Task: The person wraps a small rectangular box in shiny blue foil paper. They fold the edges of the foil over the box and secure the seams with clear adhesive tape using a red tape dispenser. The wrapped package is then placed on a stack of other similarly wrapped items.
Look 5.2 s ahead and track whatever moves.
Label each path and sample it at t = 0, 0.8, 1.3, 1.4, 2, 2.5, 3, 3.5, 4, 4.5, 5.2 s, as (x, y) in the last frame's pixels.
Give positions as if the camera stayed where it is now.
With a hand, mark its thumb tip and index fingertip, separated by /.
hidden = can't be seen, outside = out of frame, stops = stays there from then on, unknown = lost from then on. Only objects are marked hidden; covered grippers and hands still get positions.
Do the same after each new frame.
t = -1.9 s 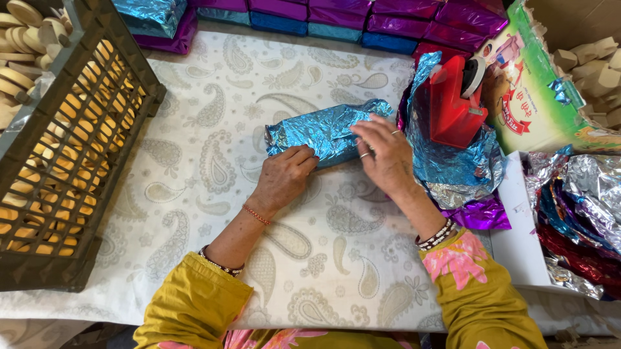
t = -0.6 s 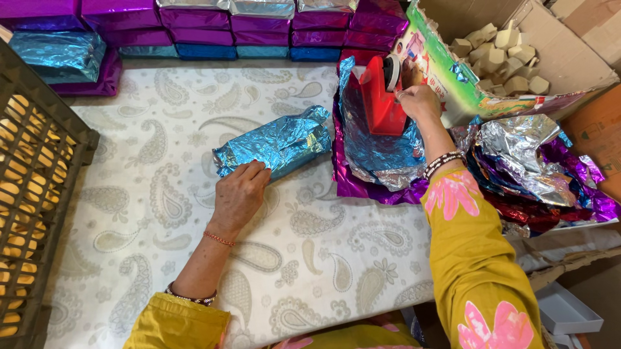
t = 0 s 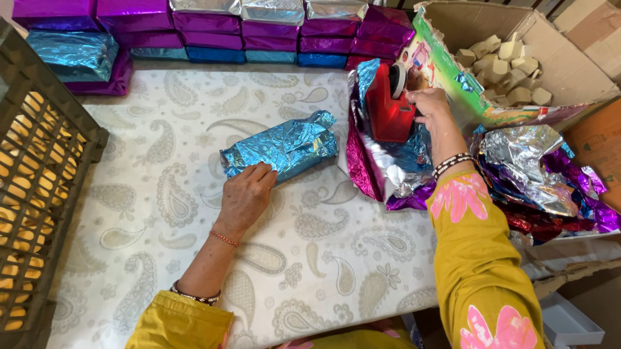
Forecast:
strip of clear tape: (406, 93) (404, 99) (406, 100) (406, 102) (407, 104) (408, 110) (408, 114) (390, 108) (296, 149) (295, 152) (302, 155)
right hand: (407, 95)/(407, 96) (409, 106)/(409, 104) (409, 110)/(412, 108) (411, 110)/(413, 110) (409, 110)/(407, 113) (409, 113)/(407, 117) (407, 116)/(405, 120) (392, 106)/(388, 110) (292, 146)/(297, 152) (292, 150)/(307, 156) (302, 157)/(325, 163)

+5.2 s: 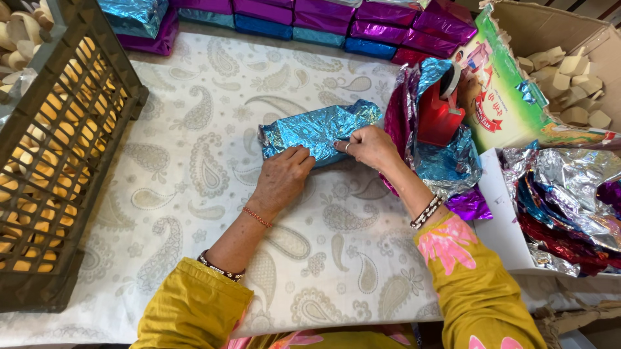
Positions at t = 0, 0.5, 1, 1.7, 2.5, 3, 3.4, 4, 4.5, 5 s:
left hand: (303, 166)/(307, 165) (305, 165)/(309, 162) (308, 165)/(314, 160) (301, 169)/(296, 164) stops
right hand: (336, 147)/(358, 157) (348, 152)/(359, 163) (341, 157)/(343, 148) (331, 173)/(321, 155) (345, 161)/(339, 153) (467, 100)/(468, 99) (450, 103)/(452, 108) (452, 95)/(455, 99) (456, 105)/(459, 101) (453, 113)/(457, 111)

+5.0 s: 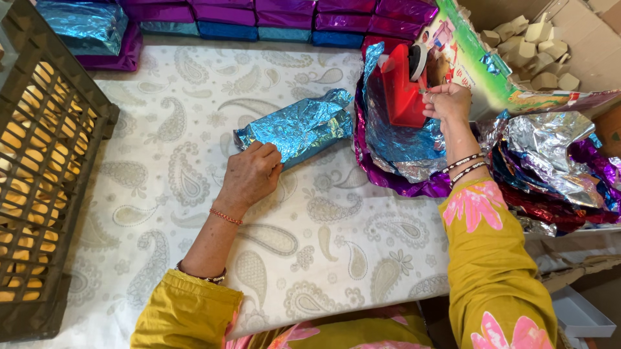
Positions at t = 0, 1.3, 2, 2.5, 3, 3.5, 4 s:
strip of clear tape: (423, 85) (424, 96) (327, 147) (289, 165) (289, 165) hidden hidden
left hand: (280, 165)/(276, 164) (279, 163)/(275, 164) (277, 165)/(273, 167) (276, 167)/(274, 166) (277, 164)/(274, 166) (286, 171)/(280, 160) (284, 163)/(287, 143)
right hand: (427, 94)/(430, 92) (426, 101)/(423, 102) (329, 140)/(327, 140) (290, 161)/(292, 166) (287, 161)/(299, 174) (311, 162)/(318, 166) (317, 165)/(324, 171)

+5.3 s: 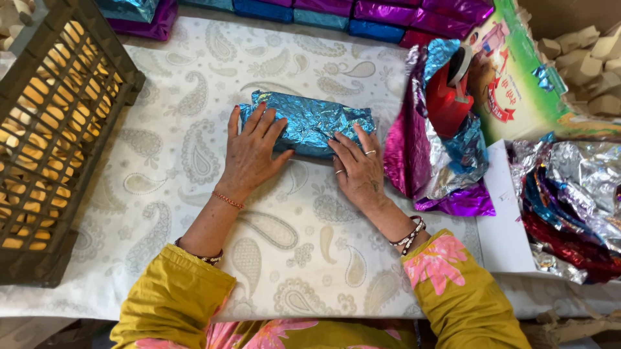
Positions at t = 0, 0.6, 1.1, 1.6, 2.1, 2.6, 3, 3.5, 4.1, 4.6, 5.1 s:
left hand: (291, 153)/(284, 121) (305, 155)/(324, 111) (315, 165)/(312, 115) (322, 159)/(330, 136) (319, 154)/(327, 142) stops
right hand: (335, 159)/(331, 142) (338, 159)/(331, 142) (344, 154)/(351, 123) (344, 157)/(337, 139) (357, 144)/(349, 138) (464, 103)/(464, 101) (471, 94)/(477, 95) (457, 90)/(457, 92) (463, 88)/(464, 85) (462, 95)/(468, 88) (460, 102)/(465, 99)

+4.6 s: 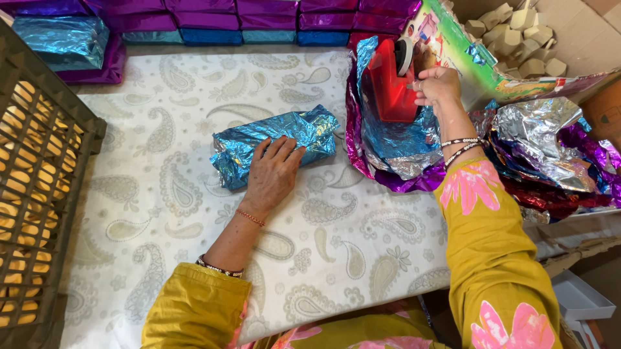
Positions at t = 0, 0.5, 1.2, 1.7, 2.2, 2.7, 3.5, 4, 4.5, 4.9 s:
strip of clear tape: (412, 80) (410, 80) (412, 88) (413, 92) (414, 93) (358, 112) (313, 143) (315, 145) (318, 148) hidden
right hand: (416, 84)/(420, 76) (416, 90)/(419, 87) (414, 92)/(413, 96) (413, 94)/(412, 97) (416, 99)/(417, 101) (360, 112)/(357, 112) (312, 143)/(318, 148) (313, 146)/(321, 151) (317, 149)/(326, 155) (327, 145)/(325, 136)

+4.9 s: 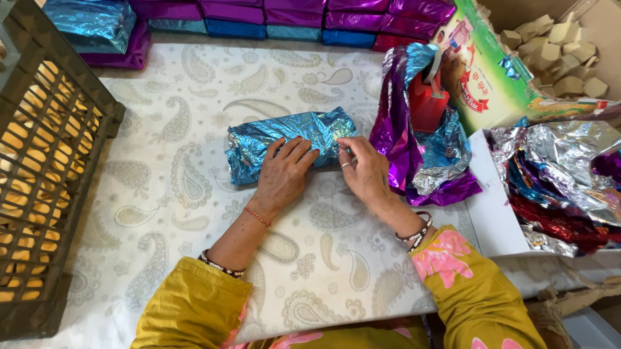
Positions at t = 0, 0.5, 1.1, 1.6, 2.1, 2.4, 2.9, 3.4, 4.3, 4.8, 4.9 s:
blue foil-wrapped box: (291, 144) (291, 146) (300, 143) (305, 146) (300, 145) (299, 142) (298, 139) (295, 137) (293, 140) (289, 138) (288, 138)
left hand: (304, 162)/(316, 151) (309, 167)/(316, 146) (267, 128)/(263, 144) (270, 139)/(265, 123) (270, 177)/(270, 149) (274, 172)/(272, 161) (280, 174)/(276, 176) (284, 174)/(286, 161) (276, 171)/(274, 178) stops
right hand: (340, 150)/(338, 140) (339, 160)/(336, 144) (337, 168)/(333, 161) (338, 168)/(335, 163) (334, 170)/(331, 165) (334, 169)/(331, 163) (323, 180)/(311, 157) (323, 181)/(311, 159) (330, 171)/(323, 162) (426, 100)/(425, 100) (441, 89)/(442, 89)

